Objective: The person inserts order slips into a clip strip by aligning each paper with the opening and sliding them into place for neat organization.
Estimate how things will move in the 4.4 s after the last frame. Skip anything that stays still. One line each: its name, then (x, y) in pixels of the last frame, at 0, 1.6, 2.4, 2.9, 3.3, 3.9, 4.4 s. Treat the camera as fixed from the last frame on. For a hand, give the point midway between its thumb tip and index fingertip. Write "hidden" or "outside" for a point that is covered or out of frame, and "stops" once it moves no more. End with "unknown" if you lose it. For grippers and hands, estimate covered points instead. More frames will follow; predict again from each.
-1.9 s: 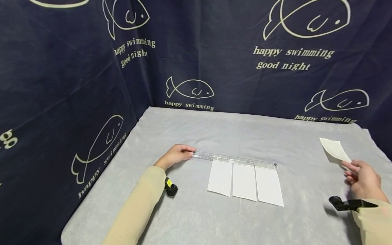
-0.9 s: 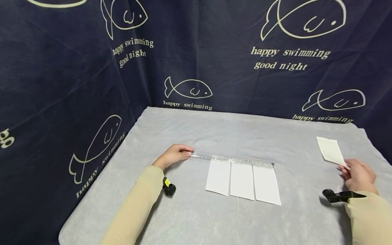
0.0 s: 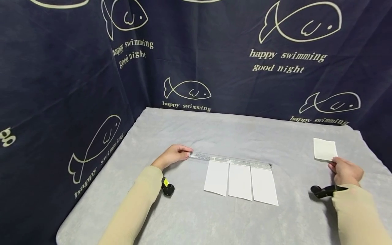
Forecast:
white paper order slip: (325, 150) (324, 150) (315, 145) (311, 144) (304, 144) (293, 145) (287, 145)
right hand: (338, 161) (335, 161) (327, 156) (323, 155) (316, 156) (306, 156) (299, 156)

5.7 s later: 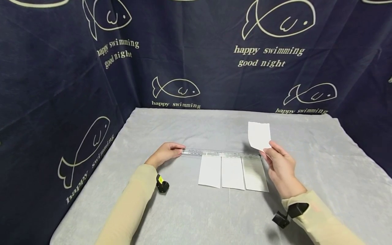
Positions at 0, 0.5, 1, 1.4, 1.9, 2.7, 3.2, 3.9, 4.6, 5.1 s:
white paper order slip: (259, 136) (255, 136) (251, 136) (249, 137) (242, 138) (233, 140) (225, 142) (213, 145) (203, 147) (193, 152)
right hand: (270, 146) (265, 146) (261, 146) (258, 147) (252, 148) (242, 149) (234, 152) (223, 154) (211, 157) (202, 160)

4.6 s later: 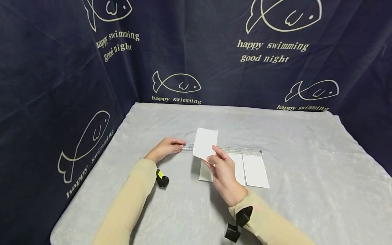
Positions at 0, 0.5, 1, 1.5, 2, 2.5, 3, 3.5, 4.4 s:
white paper order slip: (205, 144) (195, 148) (189, 153) (187, 158) (186, 164) (186, 163) (187, 161) stops
right hand: (213, 154) (204, 157) (197, 162) (195, 167) (195, 173) (195, 172) (196, 170) stops

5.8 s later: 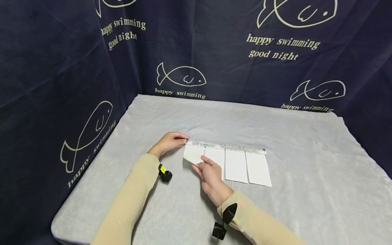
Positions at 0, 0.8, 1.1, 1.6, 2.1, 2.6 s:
right hand: (202, 162) (206, 167) (208, 170) (211, 173) (210, 174) (215, 172)

